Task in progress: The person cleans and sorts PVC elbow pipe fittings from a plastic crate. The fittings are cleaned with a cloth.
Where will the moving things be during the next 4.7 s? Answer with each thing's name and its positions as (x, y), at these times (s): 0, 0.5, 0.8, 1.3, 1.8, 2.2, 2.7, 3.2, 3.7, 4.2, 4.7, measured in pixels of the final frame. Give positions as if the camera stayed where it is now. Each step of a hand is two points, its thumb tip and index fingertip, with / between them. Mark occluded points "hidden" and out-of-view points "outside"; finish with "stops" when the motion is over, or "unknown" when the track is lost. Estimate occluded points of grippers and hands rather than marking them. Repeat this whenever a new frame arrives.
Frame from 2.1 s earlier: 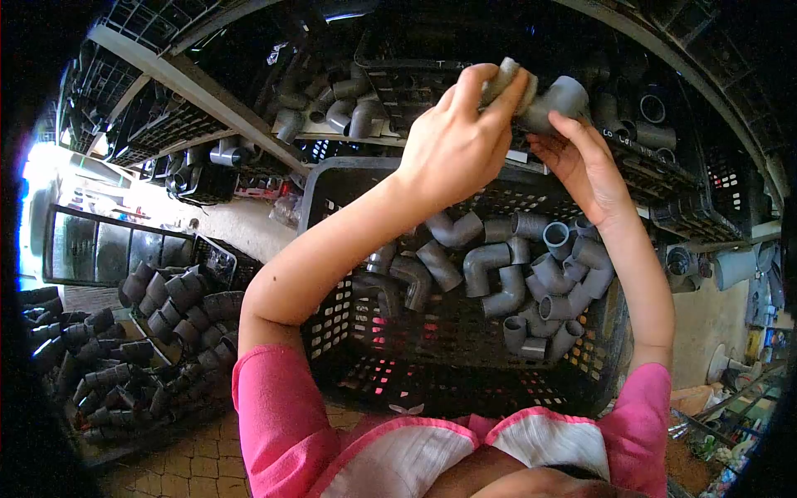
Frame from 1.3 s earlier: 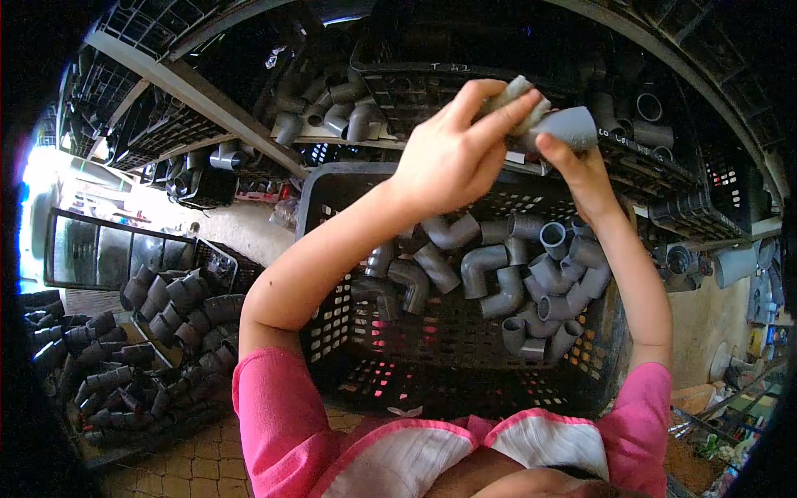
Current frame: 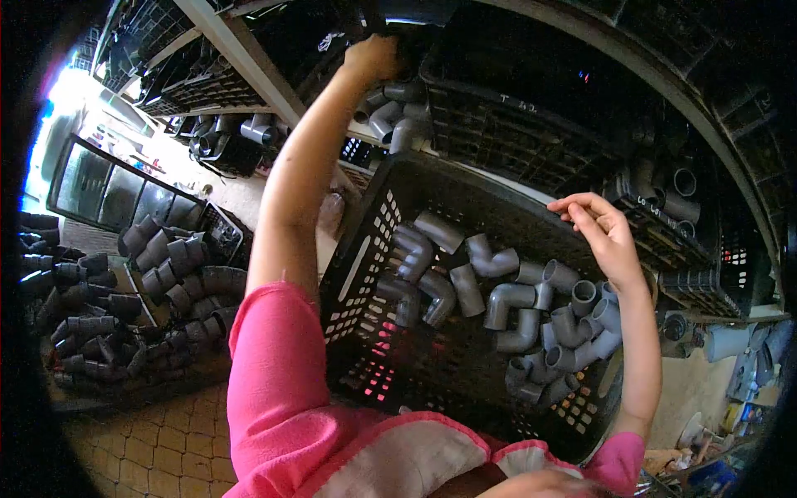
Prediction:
small grey-green cloth: hidden hidden hidden hidden (621, 201) (595, 166) (616, 250) (611, 252) (599, 206) (579, 169) (596, 252)
grey PVC elbow fitting: (491, 260) (491, 260) (491, 260) (492, 269) (620, 216) (601, 220) (604, 196) (604, 193) (618, 212) (604, 219) (590, 209)
left hand: (399, 65)/(390, 51) (369, 67)/(357, 64) unknown
right hand: (576, 209)/(559, 203) (549, 238)/(543, 229) unknown

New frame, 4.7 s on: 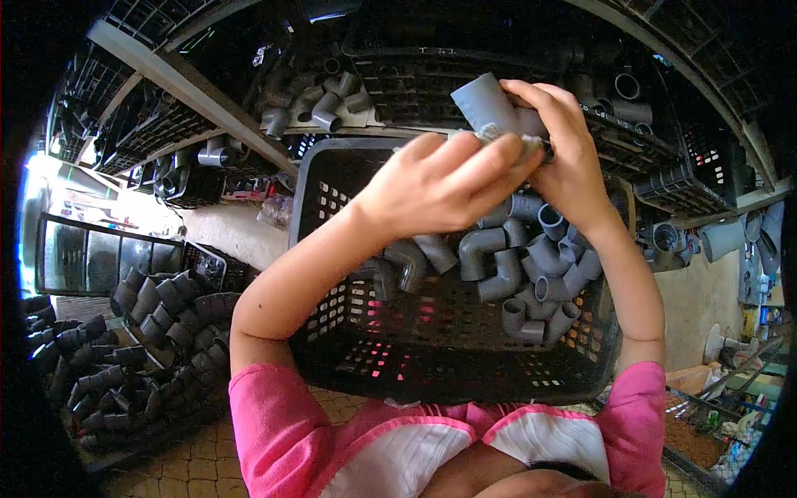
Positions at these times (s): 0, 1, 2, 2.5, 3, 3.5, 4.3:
small grey-green cloth: (513, 143) (481, 112) (497, 121) (473, 76) (495, 131) (466, 93) (505, 145)
grey PVC elbow fitting: (496, 110) (512, 129) (488, 87) (495, 101) (497, 93) (491, 131) (510, 123)
left hand: (470, 159)/(525, 148) (473, 131)/(507, 103) (471, 128)/(514, 112) (453, 101)/(467, 69) (471, 139)/(496, 114) (463, 124)/(463, 101) (473, 148)/(491, 131)
right hand: (509, 146)/(511, 80) (514, 148)/(517, 98) (537, 101)/(498, 93) (503, 140)/(512, 67) (513, 139)/(531, 47) (504, 136)/(488, 90) (540, 118)/(489, 107)

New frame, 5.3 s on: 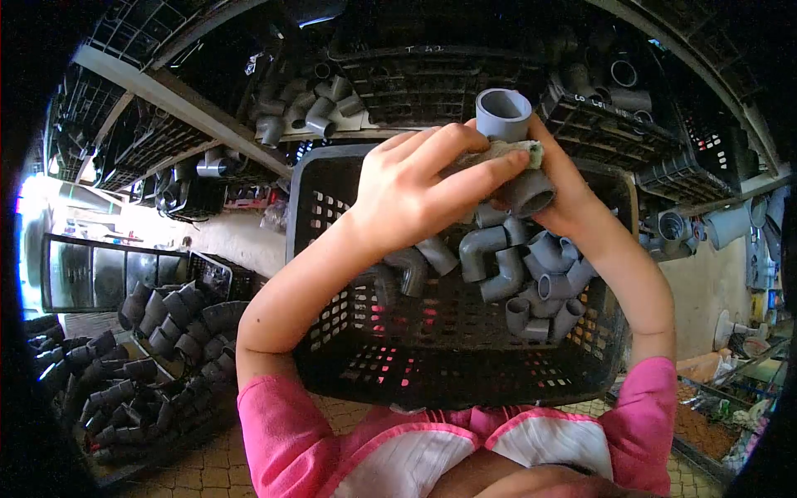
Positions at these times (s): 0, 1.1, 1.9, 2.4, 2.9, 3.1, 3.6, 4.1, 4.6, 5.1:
black perforated plastic crate: (458, 279) (458, 279) (458, 279) (458, 279) (458, 279) (458, 279) (458, 279) (458, 279) (460, 259) (468, 247)
small grey-green cloth: (511, 154) (522, 192) (509, 168) (510, 139) (521, 147) (533, 180) (534, 180) (323, 131) (247, 127) (282, 198)
grey PVC elbow fitting: (513, 139) (506, 147) (498, 156) (527, 158) (524, 179) (526, 137) (539, 131) (485, 119) (278, 78) hidden
left hand: (479, 172)/(514, 157) (489, 200)/(539, 198) (478, 184)/(526, 178) (467, 156)/(505, 131) (479, 169)/(505, 152) (489, 195)/(520, 183) (499, 205)/(534, 187) (435, 143)/(422, 125) (274, 94)/(271, 87) (301, 94)/(295, 80)
right hand: (524, 101)/(470, 121) (516, 116)/(468, 130) (503, 111)/(471, 150) (520, 105)/(486, 126) (514, 126)/(481, 138) (519, 113)/(483, 133) (551, 102)/(510, 109) (538, 125)/(508, 121) (505, 154)/(518, 127) (524, 147)/(541, 127)

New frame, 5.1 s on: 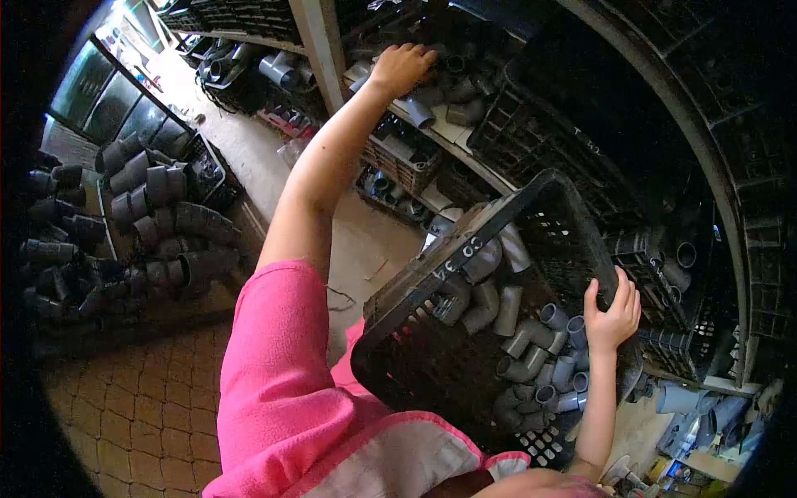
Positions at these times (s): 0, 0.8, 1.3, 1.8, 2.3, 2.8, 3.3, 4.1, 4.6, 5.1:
black perforated plastic crate: (498, 321) (496, 332) (492, 334) (491, 339) (521, 310) hidden hidden hidden hidden (530, 175)
small grey-green cloth: (340, 155) (329, 269) hidden hidden hidden hidden hidden hidden hidden hidden
left hand: (426, 70)/(430, 53) (335, 269)/(328, 266) (348, 324)/(341, 323) (328, 328)/(324, 332) (296, 306)/(297, 309) (293, 284)/(290, 284) (286, 281)/(286, 278) (292, 299)/(292, 298) (316, 219)/(302, 229) (308, 230)/(308, 236)
right hand: (595, 274)/(617, 267) (585, 274)/(614, 269) (581, 273)/(613, 268) (584, 282)/(615, 280) (480, 282)/(498, 278) (417, 269)/(419, 266) (458, 285)/(456, 285) (432, 254)/(431, 257) (427, 255)/(427, 251) (413, 256)/(418, 248)

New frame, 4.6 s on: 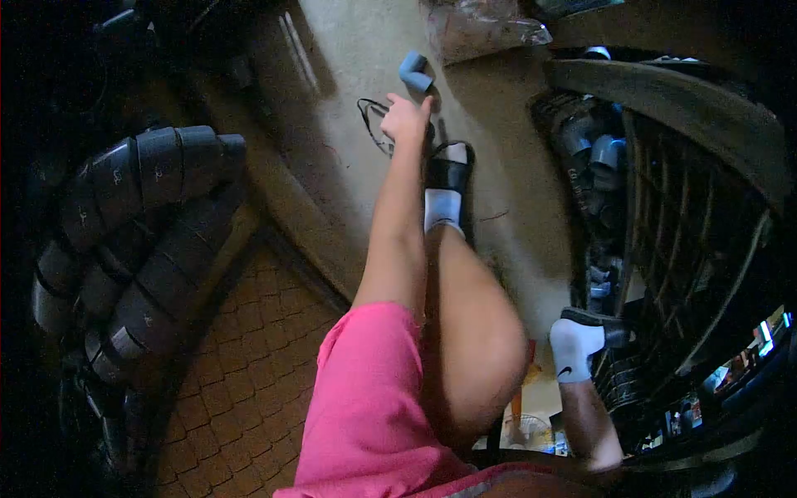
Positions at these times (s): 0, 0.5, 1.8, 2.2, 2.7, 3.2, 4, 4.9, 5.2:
black perforated plastic crate: hidden outside outside outside (575, 497) (569, 497) outside outside outside
blue-grey PVC elbow fitting: (415, 72) (413, 102) hidden hidden hidden hidden hidden hidden hidden
grey PVC elbow fitting: hidden hidden hidden hidden hidden hidden (527, 184) (518, 165) (569, 230)
left hand: (429, 102)/(392, 104) (404, 116)/(399, 122) unknown
right hand: (576, 321)/(580, 320) (567, 344)/(579, 336) outside outside outside outside (564, 364)/(569, 363) (596, 312)/(587, 305) (590, 311)/(584, 300)

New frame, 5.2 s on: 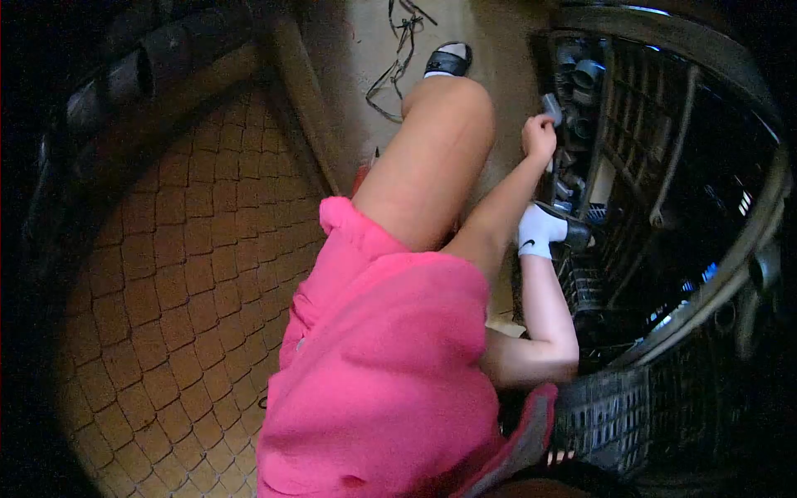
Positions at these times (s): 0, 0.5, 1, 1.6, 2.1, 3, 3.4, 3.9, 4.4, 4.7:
black perforated plastic crate: (616, 430) (544, 418) (535, 390) (532, 391) (533, 399) (532, 414) (517, 452) (519, 449) (517, 453) (514, 437)
small grey-green cloth: hidden hidden (657, 310) (686, 299) (663, 331) hidden hidden hidden hidden hidden
grey PVC elbow fitting: (552, 110) (630, 225) (721, 333) (744, 295) stops
left hand: (548, 124)/(550, 122) (593, 220)/(601, 223) (706, 315)/(714, 306) (723, 308)/(731, 293) (701, 343)/(709, 327) outside/(614, 460) outside/(553, 497) (568, 495)/(549, 497) outside/(575, 494) (604, 441)/(607, 415)
right hand: (558, 199)/(554, 189) (596, 353)/(595, 335) (571, 441)/(578, 445) (572, 439)/(579, 443) (573, 443)/(581, 449) (569, 444)/(586, 452) (493, 449)/(494, 436) (521, 435)/(530, 408) (528, 445)/(536, 421) (519, 450)/(529, 433)

